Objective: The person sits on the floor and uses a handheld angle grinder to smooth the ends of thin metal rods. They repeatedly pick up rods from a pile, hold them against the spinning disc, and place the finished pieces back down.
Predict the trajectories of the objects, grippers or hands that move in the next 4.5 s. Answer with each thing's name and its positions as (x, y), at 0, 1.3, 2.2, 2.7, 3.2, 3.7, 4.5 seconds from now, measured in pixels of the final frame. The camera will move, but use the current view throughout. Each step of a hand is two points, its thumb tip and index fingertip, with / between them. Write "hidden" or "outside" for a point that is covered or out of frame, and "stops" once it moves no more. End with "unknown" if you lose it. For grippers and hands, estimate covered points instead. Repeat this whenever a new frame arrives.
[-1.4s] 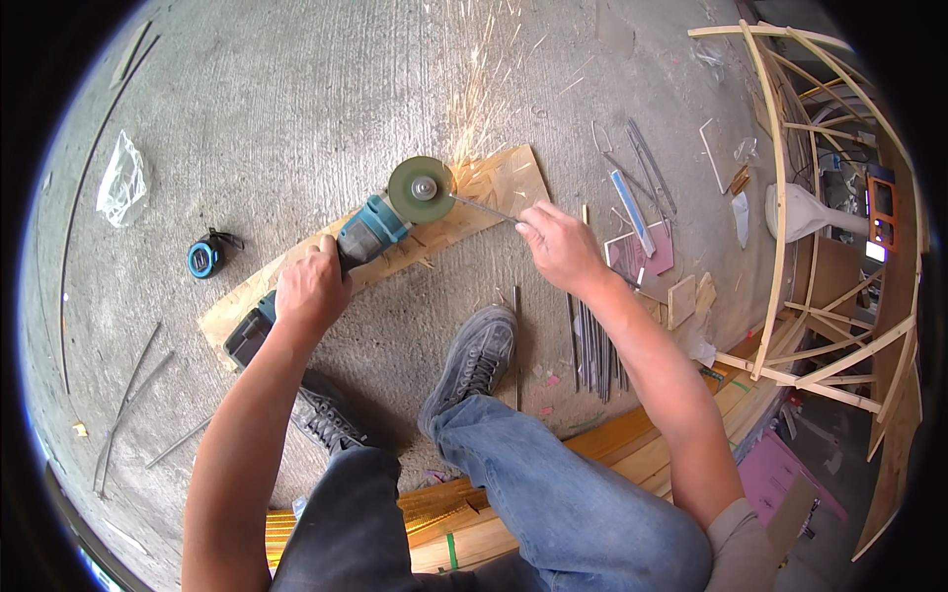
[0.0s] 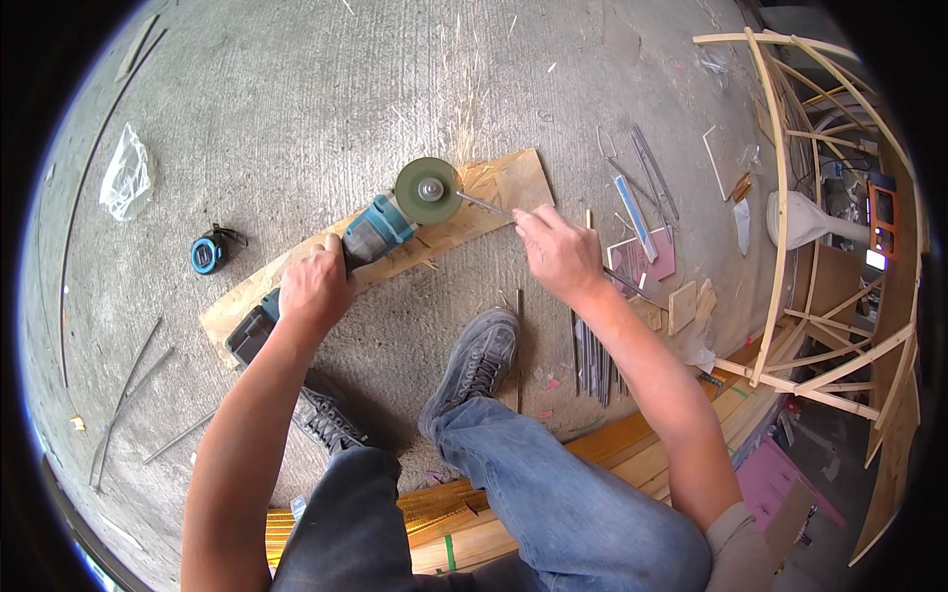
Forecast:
thin metal rod: (560, 247) (558, 277) hidden hidden hidden hidden hidden
thin metal rod: (520, 351) (520, 351) (544, 341) (558, 251) (561, 239) (559, 247) (558, 249)
right hand: (527, 228)/(518, 216) (541, 239)/(529, 244) (535, 329)/(541, 327) (528, 237)/(534, 224) (522, 225)/(518, 215) stops

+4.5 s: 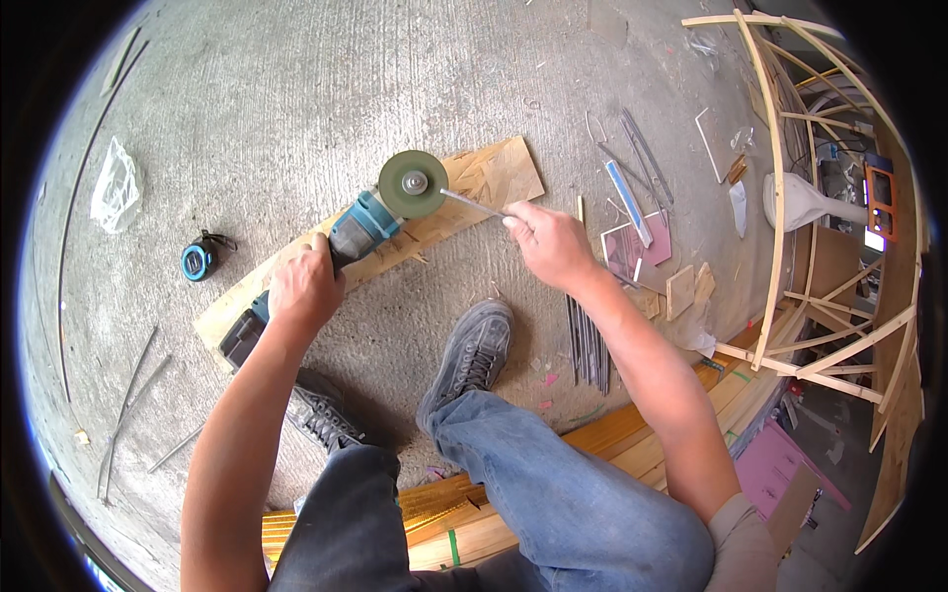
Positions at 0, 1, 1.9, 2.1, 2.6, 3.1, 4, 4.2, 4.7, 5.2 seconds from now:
thin metal rod: (545, 237) (540, 237) (527, 245) (548, 248) (554, 246) (554, 248) (607, 241) (619, 246) (627, 253) (634, 256)
right hand: (509, 220)/(507, 207) (510, 223)/(509, 216) (523, 226)/(512, 233) (552, 229)/(532, 231) (552, 236)/(531, 234) (550, 246)/(532, 236) (592, 254)/(570, 233) (601, 265)/(568, 246) (611, 264)/(575, 261) (606, 275)/(577, 266)

